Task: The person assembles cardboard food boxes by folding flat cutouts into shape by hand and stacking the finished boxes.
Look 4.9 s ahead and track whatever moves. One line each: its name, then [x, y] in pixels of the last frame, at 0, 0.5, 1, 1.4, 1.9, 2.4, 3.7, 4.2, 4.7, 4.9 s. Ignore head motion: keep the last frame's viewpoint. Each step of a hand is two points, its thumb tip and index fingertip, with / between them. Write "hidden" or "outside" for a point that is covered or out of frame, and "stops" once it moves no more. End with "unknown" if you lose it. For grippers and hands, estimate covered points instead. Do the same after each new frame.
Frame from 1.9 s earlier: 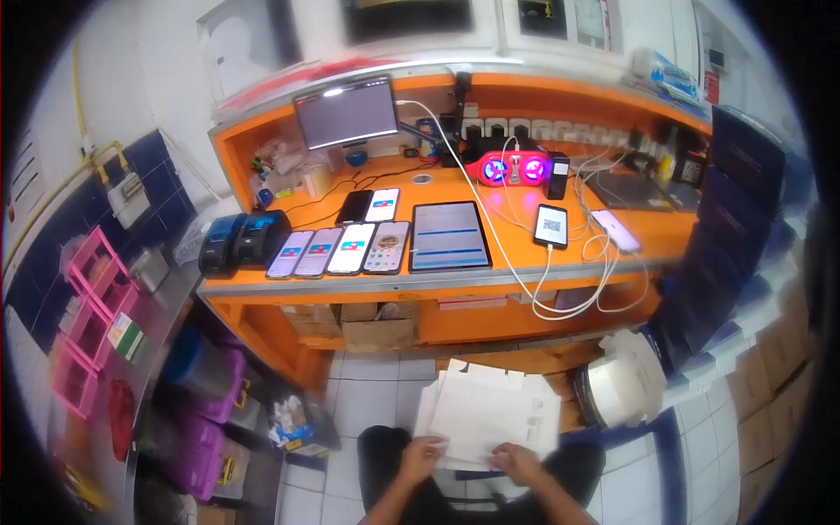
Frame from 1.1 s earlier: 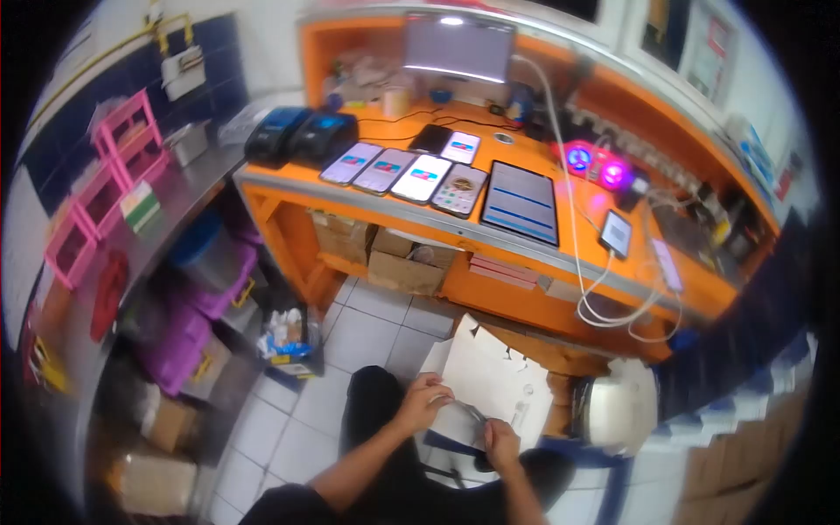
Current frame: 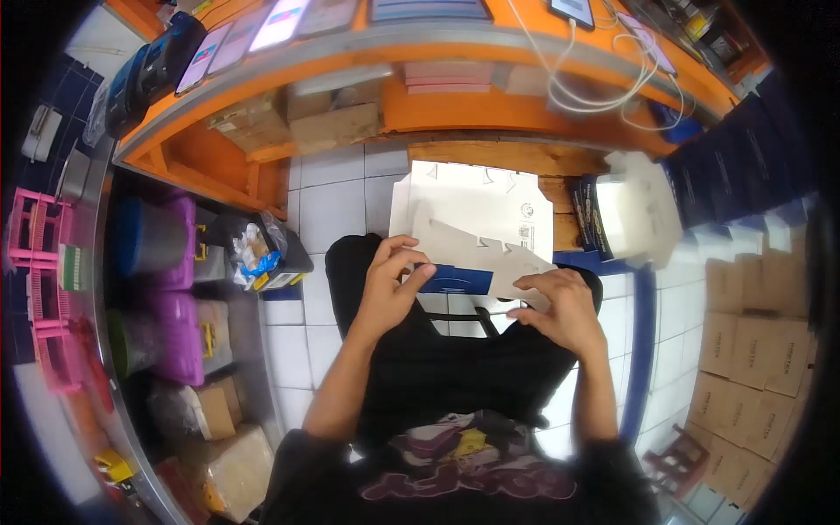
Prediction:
blue and orange cardboard food box: [483, 260] [513, 249] [496, 237] [500, 342] [496, 316] [508, 305] [555, 310] [526, 294] [507, 300] [599, 259]
left hand: [434, 274]/[429, 265] [480, 310]/[478, 305] [485, 322]/[487, 316] [431, 283]/[429, 259] [467, 323]/[474, 314] [493, 345]/[482, 301] [489, 332]/[490, 318] [474, 310]/[476, 293] [459, 290]/[439, 261] [480, 307]/[464, 256]
right hand: [517, 305]/[527, 293] [530, 309]/[525, 302] [514, 287]/[522, 268] [559, 314]/[546, 285] [538, 299]/[537, 283] [508, 299]/[506, 294] [487, 317]/[488, 306] [472, 324]/[474, 308] [498, 352]/[482, 328] [586, 286]/[571, 261]

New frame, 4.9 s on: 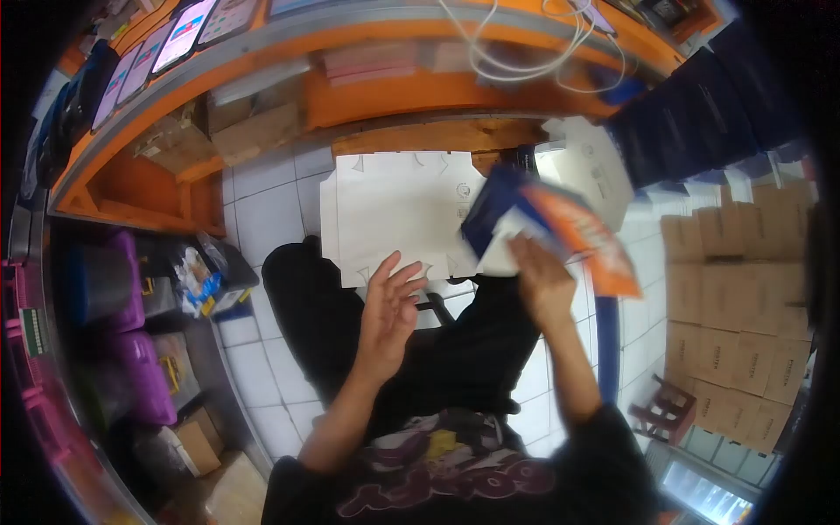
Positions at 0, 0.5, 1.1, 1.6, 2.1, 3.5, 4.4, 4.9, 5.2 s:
blue and orange cardboard food box: [545, 234] [586, 176] stops
blue and orange cardboard food box: [404, 215] [404, 215] [402, 215] [411, 215] [411, 231] [452, 198] [446, 310] [452, 303] [435, 282]
left hand: [416, 309]/[393, 254] [372, 289]/[362, 267] [369, 261]/[339, 255] [349, 254]/[338, 241] [358, 258]/[355, 249] [423, 261]/[422, 252] [375, 276]/[369, 256] [413, 326]/[420, 310] [399, 303]/[402, 293]
right hand: [535, 263]/[514, 240] [550, 182]/[566, 164] unknown

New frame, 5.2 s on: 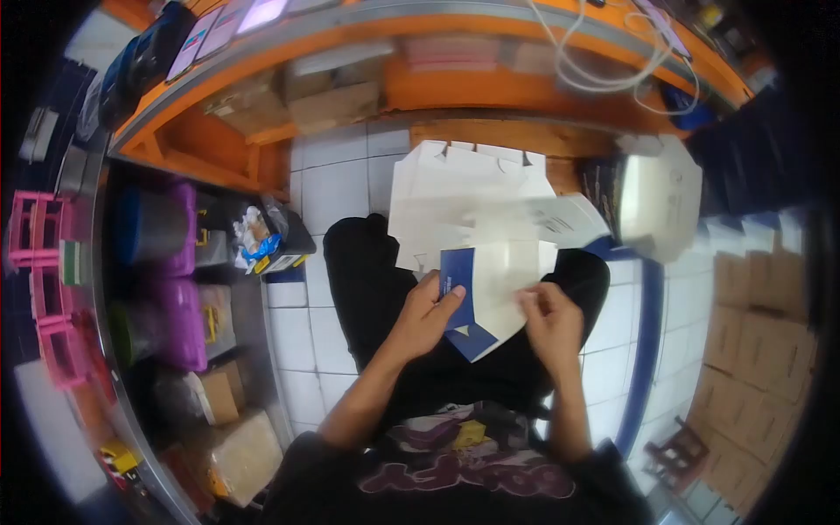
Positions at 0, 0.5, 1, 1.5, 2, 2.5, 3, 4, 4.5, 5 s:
blue and orange cardboard food box: [501, 273] [500, 288] [504, 270] [550, 311] [531, 313] [671, 211] [664, 201] stops
blue and orange cardboard food box: [466, 184] [466, 184] [466, 184] [466, 184] [466, 184] [466, 184] [474, 215] [483, 212] stops
left hand: [461, 289]/[465, 280] [476, 321]/[488, 297] [481, 291]/[490, 258] [490, 318]/[492, 300] [488, 304]/[484, 268] [491, 289]/[488, 258] [420, 261]/[417, 252] [412, 241]/[403, 230] [401, 232]/[399, 223] [397, 242]/[399, 225]
right hand: [522, 293]/[529, 289] [531, 268]/[526, 256] [517, 279]/[504, 276] [473, 334]/[486, 304] [462, 338]/[470, 304] [627, 259]/[629, 243] [574, 231]/[591, 210] [467, 276]/[468, 263] [472, 268]/[483, 257] [462, 284]/[467, 252]

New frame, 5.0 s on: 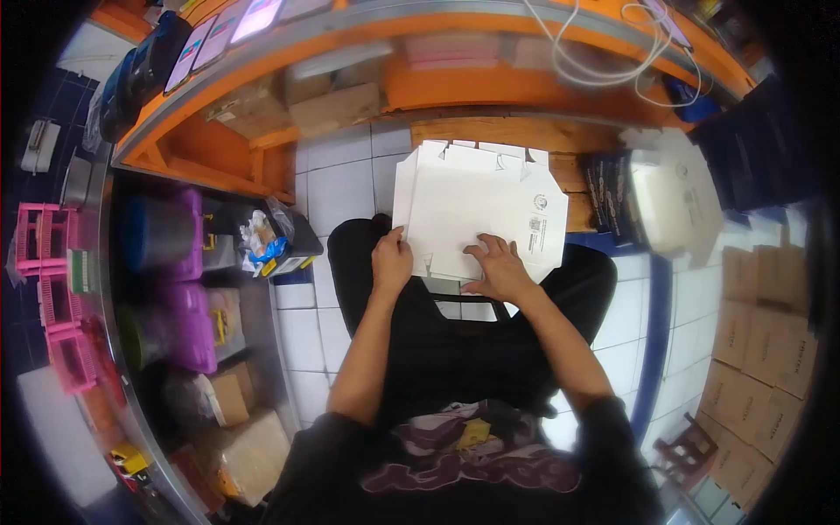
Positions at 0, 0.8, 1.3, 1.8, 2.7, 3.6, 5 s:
blue and orange cardboard food box: [483, 214] [488, 215] [506, 224] [494, 233] [499, 220] [510, 306] [517, 272]
left hand: [400, 243]/[402, 226] [412, 239]/[407, 218] [448, 239]/[441, 234] [440, 244]/[433, 236] [489, 290]/[486, 282] [471, 317]/[483, 302] [485, 304]/[496, 275]
right hand: [466, 284]/[471, 252] [492, 245]/[491, 246] [492, 251]/[500, 251] [529, 280]/[532, 260] [516, 264]/[527, 244] [551, 295]/[542, 264] [528, 278]/[510, 281]

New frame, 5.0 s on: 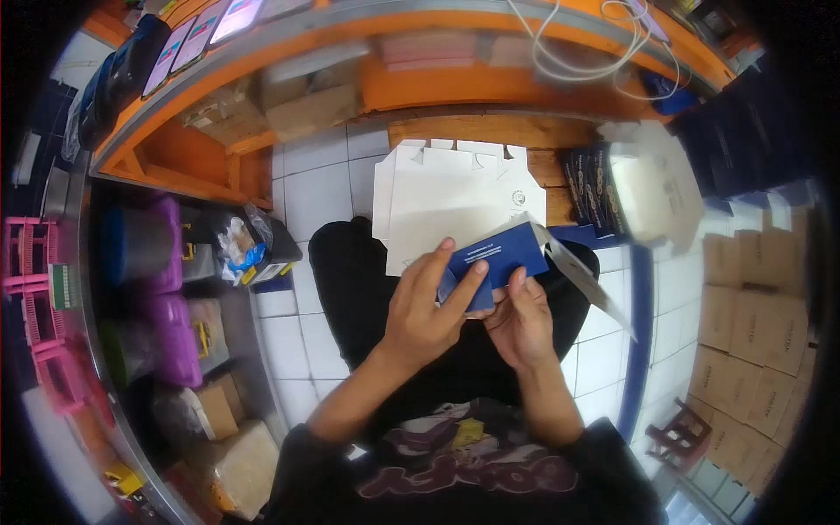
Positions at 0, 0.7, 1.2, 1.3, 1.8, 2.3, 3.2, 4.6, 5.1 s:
blue and orange cardboard food box: [505, 265] [545, 298] [510, 305] [511, 291] [689, 182] [660, 187] stops
blue and orange cardboard food box: [453, 197] [453, 197] [453, 197] [453, 197] [453, 197] [461, 213] [475, 227] [492, 202] [489, 200]
left hand: [473, 300]/[484, 270] [491, 329]/[487, 306] [477, 303]/[464, 279] [457, 284]/[431, 257] [493, 299]/[483, 267] [392, 242]/[378, 235] [419, 249]/[419, 242] [430, 239]/[422, 231] [467, 241]/[453, 208]
right hand: [515, 272]/[497, 276] [475, 329]/[475, 298] [470, 342]/[469, 299] [476, 349]/[471, 304] [632, 205]/[642, 177] [480, 276]/[482, 235] [478, 258]/[483, 263] [491, 265]/[474, 245] [478, 276]/[469, 253]

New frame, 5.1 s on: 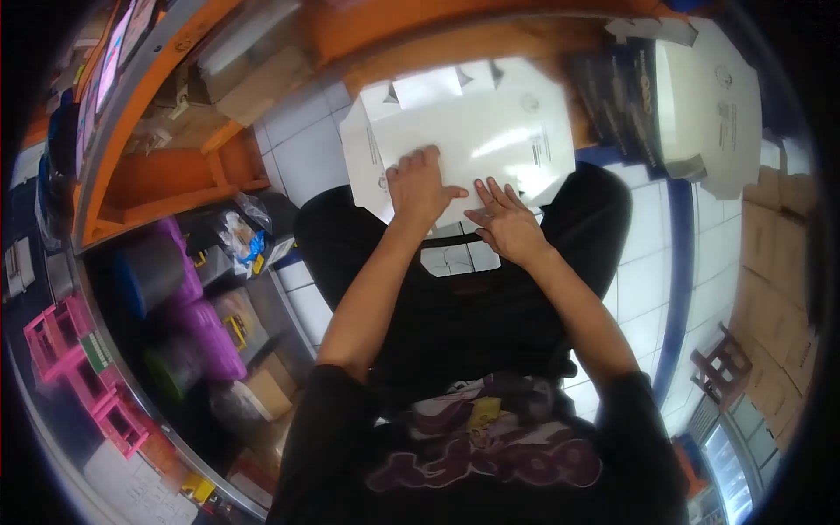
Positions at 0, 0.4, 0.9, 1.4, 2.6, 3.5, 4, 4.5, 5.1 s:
blue and orange cardboard food box: [470, 144] [471, 144] [481, 156] [459, 216] [413, 282] [499, 355] [471, 302] [543, 351] [539, 375]
left hand: [462, 190]/[437, 154] [455, 175]/[437, 156] [384, 219]/[396, 197] [405, 229]/[400, 223] [453, 293]/[447, 290] [386, 273]/[405, 235] [422, 274]/[421, 259] [452, 321]/[468, 304] [472, 330]/[446, 272]
right hand: [483, 229]/[466, 203] [481, 219]/[470, 193] [478, 185]/[481, 184] [464, 218]/[473, 216] [520, 284]/[519, 275] [558, 287]/[522, 266] [511, 275]/[528, 254] [523, 261]/[495, 248] [468, 312]/[462, 312]

